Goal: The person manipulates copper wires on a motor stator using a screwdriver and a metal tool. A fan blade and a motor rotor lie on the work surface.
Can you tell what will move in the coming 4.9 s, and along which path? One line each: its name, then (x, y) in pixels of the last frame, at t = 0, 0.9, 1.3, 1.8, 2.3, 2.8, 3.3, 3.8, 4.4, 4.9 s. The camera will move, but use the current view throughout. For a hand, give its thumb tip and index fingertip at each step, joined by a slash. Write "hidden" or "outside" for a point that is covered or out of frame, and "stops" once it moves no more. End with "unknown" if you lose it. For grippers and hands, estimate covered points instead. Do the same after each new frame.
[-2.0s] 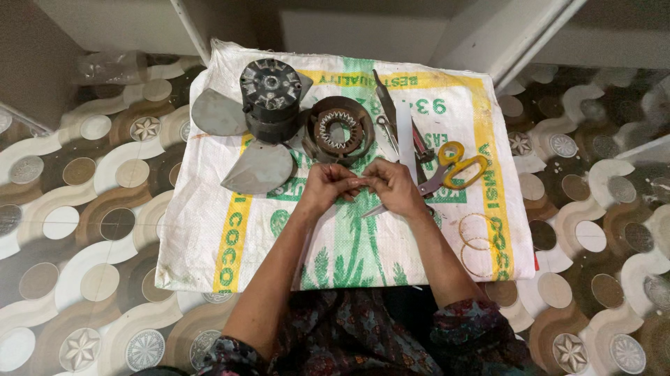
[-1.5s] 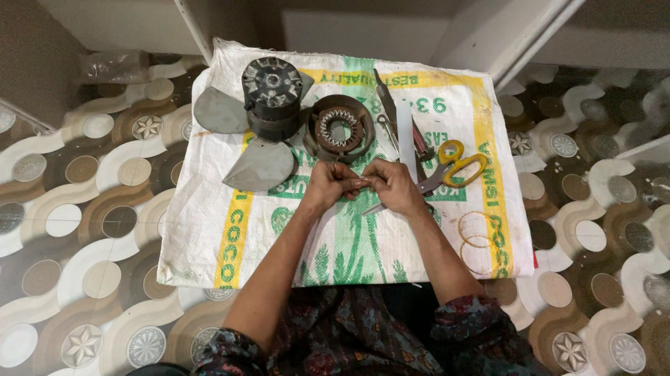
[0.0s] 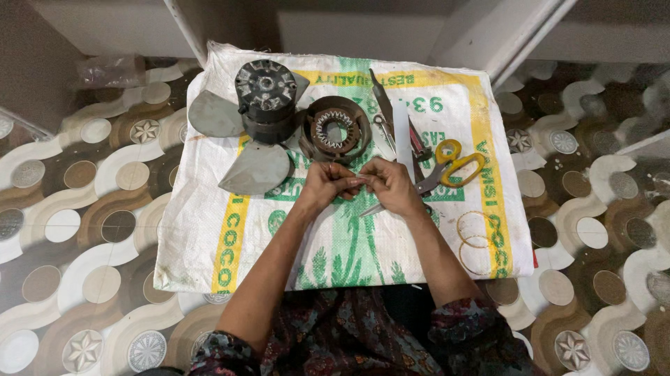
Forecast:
left hand: (358, 180)/(358, 180) (355, 179)/(356, 179) (358, 179)/(355, 181) (357, 178)/(353, 180) (361, 183)/(355, 181) (365, 169)/(367, 174) (363, 169)/(364, 172) (357, 171)/(357, 175) (353, 182)/(356, 181) (347, 177)/(347, 172)
right hand: (367, 177)/(361, 176) (365, 179)/(363, 179) (365, 181)/(361, 179) (363, 180)/(358, 174) (364, 175)/(366, 179) (368, 167)/(365, 170) (368, 167)/(368, 170) (362, 179)/(361, 176) (363, 185)/(368, 187) (356, 187)/(360, 186)

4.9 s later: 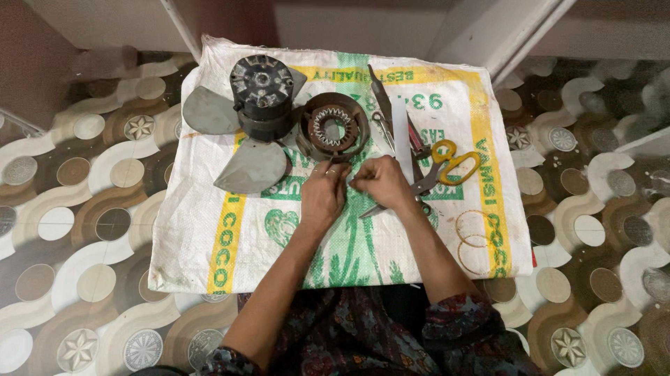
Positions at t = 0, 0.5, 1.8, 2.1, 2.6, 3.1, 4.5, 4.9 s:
left hand: (345, 174)/(345, 169) (342, 202)/(341, 192) (344, 209)/(347, 184) (346, 209)/(347, 185) (347, 209)/(347, 194) (347, 210)/(347, 198) (338, 202)/(338, 178) (330, 198)/(351, 182)
right hand: (354, 184)/(358, 183) (376, 223)/(374, 199) (376, 178)/(364, 178) (374, 177)/(366, 180) (371, 178)/(365, 181) (372, 179)/(363, 179) (372, 186)/(366, 187) (372, 186)/(365, 186)

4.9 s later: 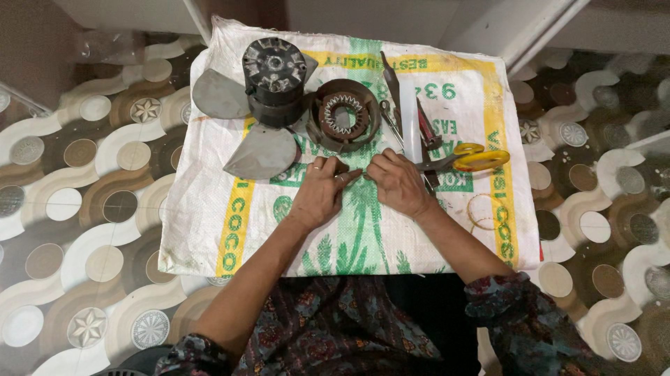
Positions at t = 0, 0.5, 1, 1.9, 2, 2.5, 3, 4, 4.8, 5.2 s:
left hand: (339, 186)/(361, 171) (336, 184)/(362, 169) (334, 185)/(359, 171) (336, 183)/(361, 167) (340, 181)/(363, 165) (350, 167)/(350, 162) (350, 163)/(353, 163) (356, 170)/(354, 172) (354, 169)/(350, 171) (359, 172)/(357, 166)
right hand: (382, 176)/(375, 175) (377, 174)/(376, 177) (385, 178)/(377, 180) (367, 192)/(375, 186) (368, 176)/(365, 177) (360, 172)/(360, 168) (360, 164)/(362, 163) (361, 167)/(360, 167) (358, 170)/(357, 167) (361, 160)/(364, 162)

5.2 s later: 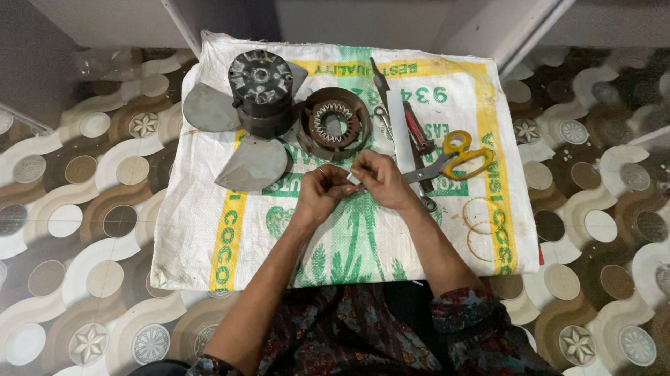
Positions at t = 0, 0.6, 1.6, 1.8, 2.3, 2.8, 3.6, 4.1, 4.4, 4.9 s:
left hand: (351, 183)/(349, 178) (342, 164)/(344, 168) (346, 173)/(346, 173) (347, 171)/(346, 174) (344, 172)/(343, 176) (347, 171)/(346, 178) (344, 175)/(342, 176) (343, 174)/(343, 164) (344, 206)/(340, 189) (347, 203)/(342, 185)
right hand: (352, 171)/(355, 173) (355, 170)/(355, 168) (355, 179)/(358, 177) (354, 180)/(354, 178) (351, 181)/(353, 180) (350, 181)/(355, 180) (352, 188)/(349, 185) (370, 194)/(368, 191) (375, 177)/(365, 176) (380, 173)/(364, 170)

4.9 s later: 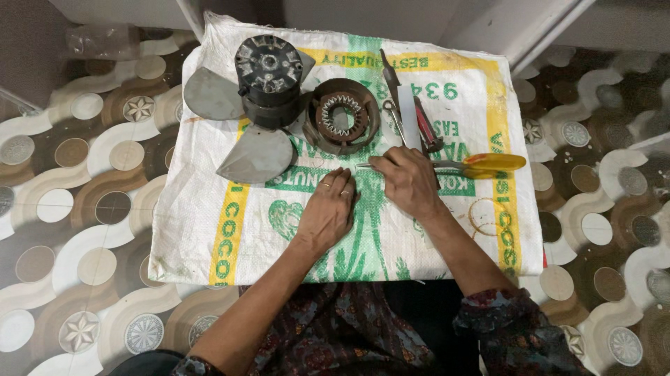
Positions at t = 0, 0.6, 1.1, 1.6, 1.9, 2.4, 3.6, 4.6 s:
yellow-handled scissors: (461, 165) (456, 164) (456, 165) (456, 165) (459, 170) (457, 165) (448, 162) (443, 163)
left hand: (356, 195)/(351, 176) (352, 200)/(355, 180) (355, 201)/(353, 189) (355, 201)/(353, 187) (358, 197)/(357, 177) (353, 191)/(352, 180) (347, 184)/(347, 153) (344, 178)/(347, 165)
right hand: (390, 165)/(374, 162) (389, 171)/(377, 172) (387, 173)/(377, 173) (389, 173)/(378, 170) (389, 168)/(378, 164) (390, 171)/(375, 167) (374, 181)/(373, 180) (361, 169)/(358, 169)

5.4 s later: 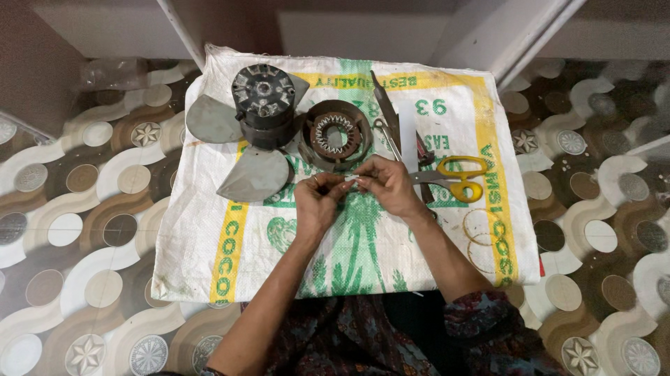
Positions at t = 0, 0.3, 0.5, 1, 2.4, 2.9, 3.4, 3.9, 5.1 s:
small piece of white insulation paper: (353, 182) (349, 183) (345, 183) (349, 186) (345, 182) (345, 178) (360, 156) (361, 162) hidden
motor stator in round brown housing: (335, 135) (335, 135) (335, 135) (335, 135) (335, 135) (335, 135) (344, 140) (344, 140) (354, 150)
left hand: (346, 184)/(345, 182) (346, 185)/(345, 181) (340, 184)/(339, 180) (343, 188)/(342, 184) (349, 176)/(351, 174) (350, 170)/(349, 174) (352, 106)/(341, 96) (363, 114)/(344, 105) (378, 122)/(366, 118)
right hand: (358, 181)/(356, 174) (354, 183)/(353, 176) (351, 200)/(348, 178) (355, 194)/(351, 183) (353, 186)/(354, 185) (353, 183)/(353, 179) (364, 157)/(364, 159) (369, 164)/(367, 164) (366, 171)/(367, 170)

